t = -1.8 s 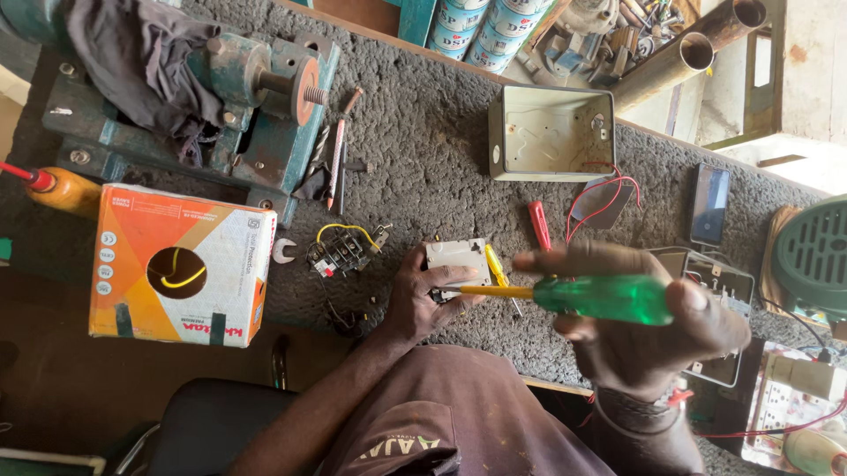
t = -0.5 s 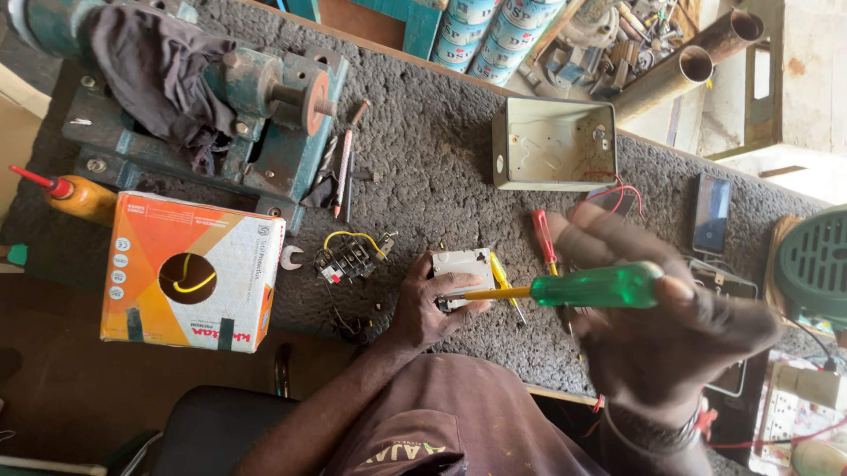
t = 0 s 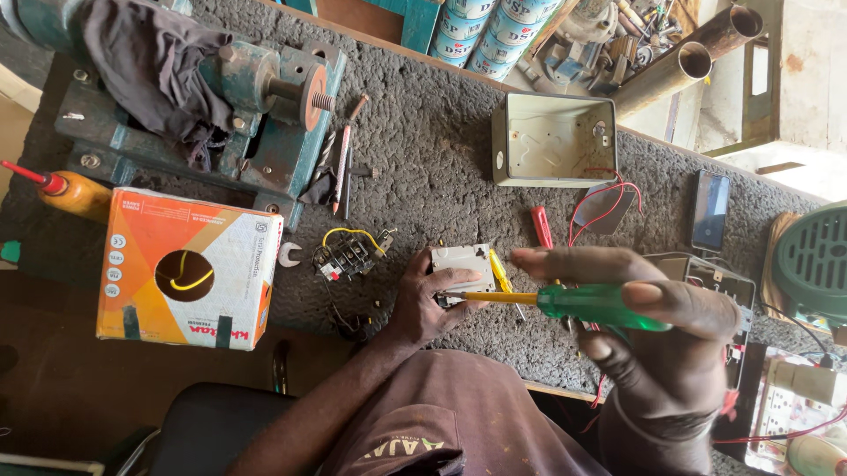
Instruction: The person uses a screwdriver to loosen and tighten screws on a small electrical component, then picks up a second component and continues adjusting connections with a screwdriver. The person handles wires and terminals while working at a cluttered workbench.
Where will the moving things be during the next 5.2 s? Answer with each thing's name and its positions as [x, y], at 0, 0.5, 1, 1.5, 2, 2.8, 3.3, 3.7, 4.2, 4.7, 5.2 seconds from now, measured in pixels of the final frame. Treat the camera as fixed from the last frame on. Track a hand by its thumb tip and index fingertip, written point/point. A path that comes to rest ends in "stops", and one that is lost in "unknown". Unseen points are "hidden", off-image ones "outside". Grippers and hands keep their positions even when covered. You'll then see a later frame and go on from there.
green-handled screwdriver with yellow shaft: [555, 300] [548, 299] [555, 292] [553, 300] [606, 288] [571, 289] [571, 289] [578, 240] [589, 222] [554, 238] [536, 263]
right hand: [604, 344]/[637, 288] [582, 332]/[636, 256] [577, 305]/[654, 242] [597, 323]/[643, 270] [744, 277]/[657, 256] [678, 291]/[653, 265] [658, 300]/[649, 281] [628, 244]/[689, 200] [643, 224]/[701, 172] [643, 247]/[629, 187] [607, 268]/[602, 238]

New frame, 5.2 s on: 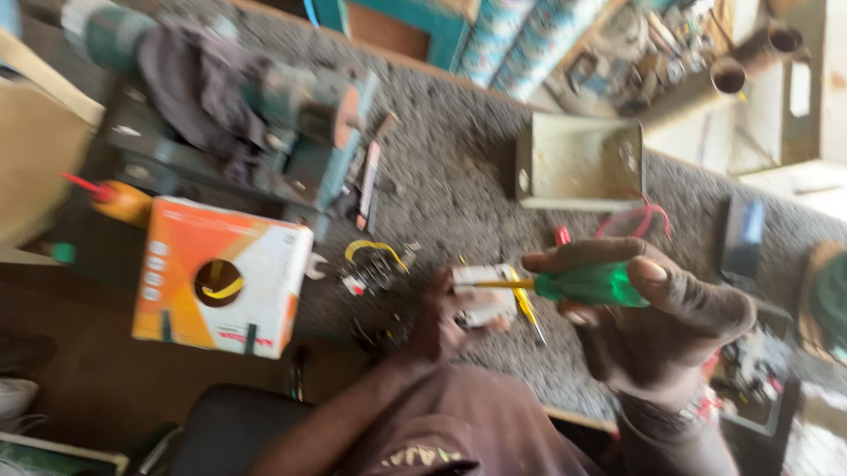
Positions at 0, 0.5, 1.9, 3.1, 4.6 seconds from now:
green-handled screwdriver with yellow shaft: [551, 284] [556, 269] [687, 322] [698, 321] [694, 332]
right hand: [622, 292]/[616, 262] [627, 246]/[578, 244] [830, 354]/[709, 312] [768, 342]/[780, 330] [680, 330]/outside

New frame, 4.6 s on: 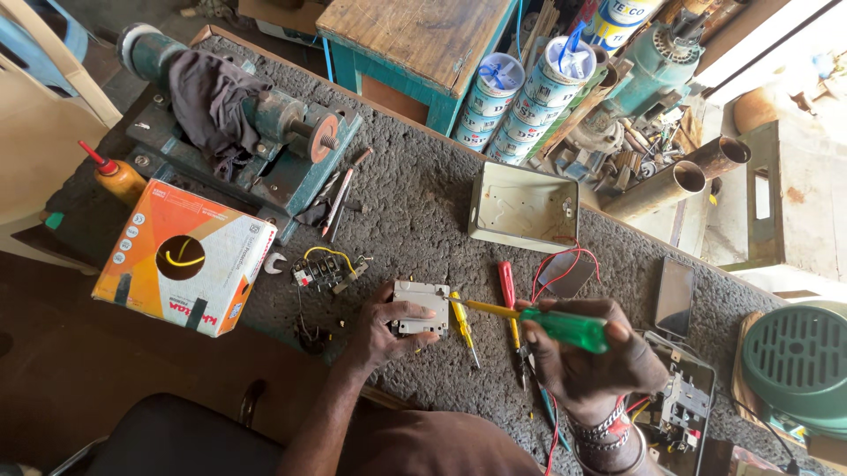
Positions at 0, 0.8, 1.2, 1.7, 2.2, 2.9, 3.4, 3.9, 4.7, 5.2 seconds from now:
green-handled screwdriver with yellow shaft: [529, 316] [539, 290] [516, 275] [524, 271] [523, 272] [519, 270] [519, 266] [521, 269] [511, 282] [546, 318]
right hand: [536, 326]/[632, 327] [543, 291]/[631, 283] [530, 291]/[575, 237] [541, 264]/[611, 238] [535, 264]/[613, 239] [535, 267]/[595, 237] [524, 274]/[564, 249] [542, 263]/[593, 238] [526, 300]/[577, 257] [567, 333]/[641, 313]

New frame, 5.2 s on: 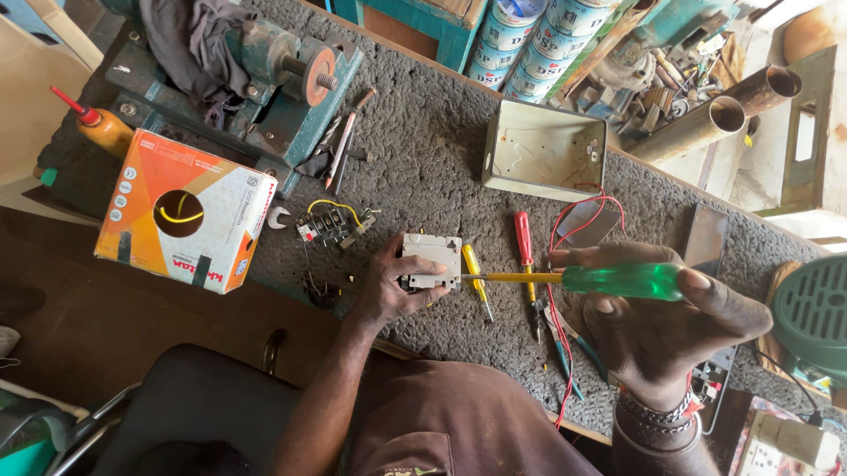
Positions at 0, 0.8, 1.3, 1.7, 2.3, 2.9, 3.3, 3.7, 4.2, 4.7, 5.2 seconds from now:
green-handled screwdriver with yellow shaft: [572, 279] [581, 263] [579, 268] [555, 283] [543, 277] [547, 281] [538, 284] [540, 288] [541, 295] [547, 299] [555, 297]
right hand: [594, 295]/[690, 275] [613, 294]/[707, 234] [612, 300]/[697, 250] [562, 302]/[613, 257] [554, 299]/[642, 260] [571, 297]/[620, 259] [607, 288]/[586, 278] [557, 300]/[588, 258] [575, 316]/[575, 297] [574, 319]/[590, 289] [588, 323]/[600, 301]

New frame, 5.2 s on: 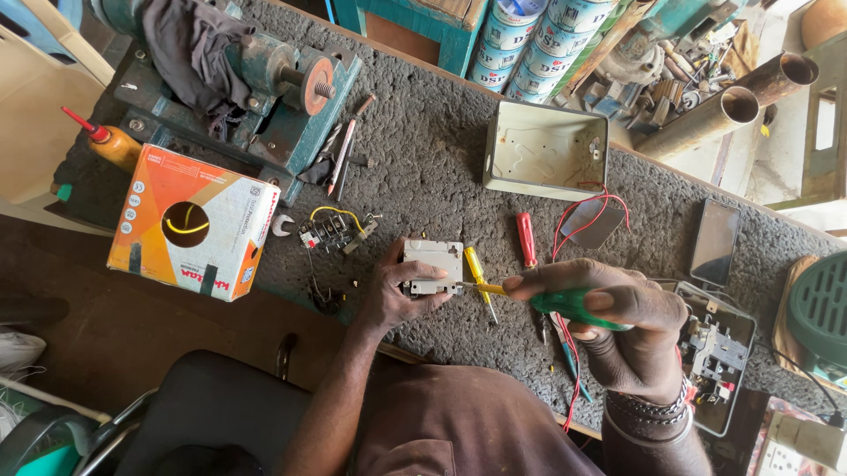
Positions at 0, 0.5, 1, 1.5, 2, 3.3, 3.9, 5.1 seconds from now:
green-handled screwdriver with yellow shaft: [543, 299] [538, 297] [537, 297] [538, 298] [538, 298] [548, 284] [529, 267] [548, 280]
right hand: [577, 325]/[586, 302] [577, 319]/[587, 297] [578, 321]/[590, 298] [578, 322]/[589, 295] [579, 330]/[596, 296] [612, 332]/[594, 319] [626, 271]/[569, 291] [612, 309]/[573, 277]

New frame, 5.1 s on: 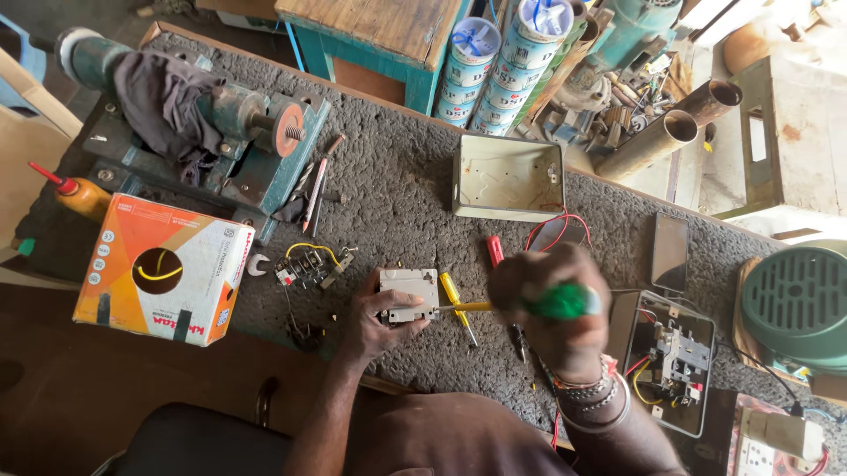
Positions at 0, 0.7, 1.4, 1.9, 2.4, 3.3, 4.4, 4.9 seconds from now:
green-handled screwdriver with yellow shaft: [519, 304] [467, 285] [486, 293] stops
grey and black contactor with yellow wires: [408, 296] [409, 301] [415, 299] [445, 316] [433, 314] [435, 324] stops
left hand: [428, 324]/[419, 302] [427, 332]/[411, 281] [412, 329]/[395, 271] [413, 303]/[414, 280] [407, 305]/[412, 296] [419, 341]/[404, 294] [423, 360]/[390, 286] [404, 350]/[388, 288]
right hand: [579, 326]/[543, 299] [456, 282]/[468, 261] [440, 332]/[441, 267] [475, 275]/[459, 296] [466, 294]/[451, 307] [459, 344]/[450, 296] stops

